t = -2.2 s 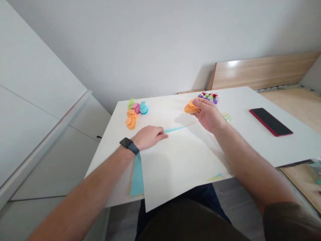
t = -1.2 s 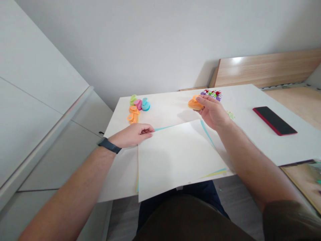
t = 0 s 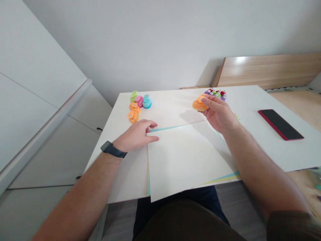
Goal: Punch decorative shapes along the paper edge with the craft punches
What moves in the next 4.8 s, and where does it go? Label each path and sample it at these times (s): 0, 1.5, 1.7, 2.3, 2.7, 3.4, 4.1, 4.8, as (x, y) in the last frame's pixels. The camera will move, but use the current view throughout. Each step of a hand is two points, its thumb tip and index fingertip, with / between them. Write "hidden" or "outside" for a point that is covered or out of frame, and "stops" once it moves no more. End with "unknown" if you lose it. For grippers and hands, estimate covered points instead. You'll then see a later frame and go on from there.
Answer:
orange craft punch: (200, 104) (196, 107) stops
left hand: (159, 138)/(157, 127) (159, 140)/(157, 132) (160, 139)/(157, 132) (159, 139)/(157, 133) (159, 139)/(157, 133) (161, 133)/(158, 128) (163, 138)/(159, 131) (156, 142)/(149, 135)
right hand: (203, 99)/(205, 101) (199, 101)/(200, 103) (199, 101)/(200, 102) (198, 102)/(198, 103) stops

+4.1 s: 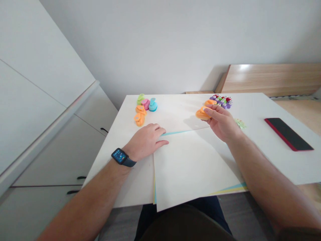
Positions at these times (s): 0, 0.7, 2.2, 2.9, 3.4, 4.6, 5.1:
white paper sheet: (193, 165) (193, 164) (190, 162) (188, 162) stops
orange craft punch: (203, 114) (203, 114) (194, 117) (162, 128) (162, 131) stops
left hand: (168, 142)/(164, 135) (161, 146)/(154, 138) (163, 137)/(159, 138) (159, 141)/(158, 135) (159, 140)/(158, 131) (160, 142)/(160, 133) (160, 142)/(161, 133)
right hand: (206, 109)/(206, 109) (205, 110)/(206, 108) (198, 109)/(193, 111) (162, 129)/(161, 120) (161, 132)/(160, 124) (160, 135)/(160, 125) (160, 136)/(160, 127)

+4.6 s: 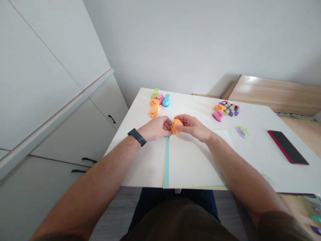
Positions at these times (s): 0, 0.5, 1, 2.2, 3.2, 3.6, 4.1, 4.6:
orange craft punch: (177, 127) (177, 127) (177, 127) (179, 125) (189, 118) (190, 118) (193, 116) (200, 112)
left hand: (172, 135)/(173, 127) (173, 135)/(173, 127) (173, 136)/(174, 127) (173, 136)/(175, 127) (176, 135)/(175, 130) (176, 134)/(174, 134) stops
right hand: (176, 128)/(175, 120) (176, 129)/(175, 121) (176, 128)/(175, 121) (178, 126)/(177, 121) (191, 113)/(188, 114) (194, 110)/(189, 114) (200, 107)/(190, 114) (202, 109)/(194, 113)

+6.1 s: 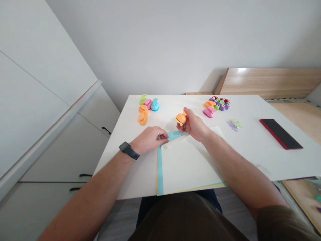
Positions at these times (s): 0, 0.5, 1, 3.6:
left hand: (168, 140)/(167, 140) (167, 140)/(167, 141) (167, 136)/(166, 138) (213, 100)/(208, 95)

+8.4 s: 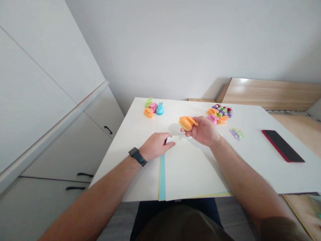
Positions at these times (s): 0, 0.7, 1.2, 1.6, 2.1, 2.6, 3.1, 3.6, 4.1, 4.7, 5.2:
orange craft punch: (187, 123) (182, 127) (180, 130) (178, 133) (178, 135) (178, 136) (179, 135) stops
left hand: (175, 143)/(171, 143) (176, 143)/(170, 144) (176, 142)/(172, 140) (176, 141)/(172, 141) (175, 140)/(171, 141) (174, 140)/(171, 140) (175, 139)/(172, 140) (175, 138)/(172, 138) stops
right hand: (192, 118)/(184, 121) (186, 124)/(181, 123) (182, 131)/(178, 126) (180, 133)/(176, 128) (178, 134)/(176, 132) (177, 141)/(174, 132) (177, 138)/(176, 132) (178, 137)/(176, 130) (179, 136)/(176, 130) (179, 134)/(177, 132) (179, 133)/(178, 133)

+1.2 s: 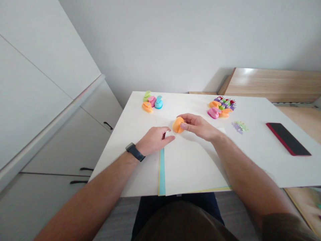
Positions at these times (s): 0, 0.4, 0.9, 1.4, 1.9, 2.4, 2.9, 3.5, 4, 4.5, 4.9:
orange craft punch: (179, 125) (177, 127) (177, 129) (178, 131) (178, 130) (179, 129) stops
left hand: (175, 137)/(171, 135) (175, 136)/(172, 136) (174, 135)/(170, 136) (174, 135)/(170, 134) (174, 133)/(171, 135) (174, 132)/(171, 132) stops
right hand: (181, 126)/(177, 120) (179, 128)/(174, 122) (177, 129)/(175, 127) (176, 135)/(173, 126) (176, 133)/(175, 126) (177, 131)/(175, 125) (178, 131)/(176, 124) (178, 128)/(176, 126) (178, 128)/(177, 127) (179, 126)/(178, 127) (179, 125)/(178, 126)

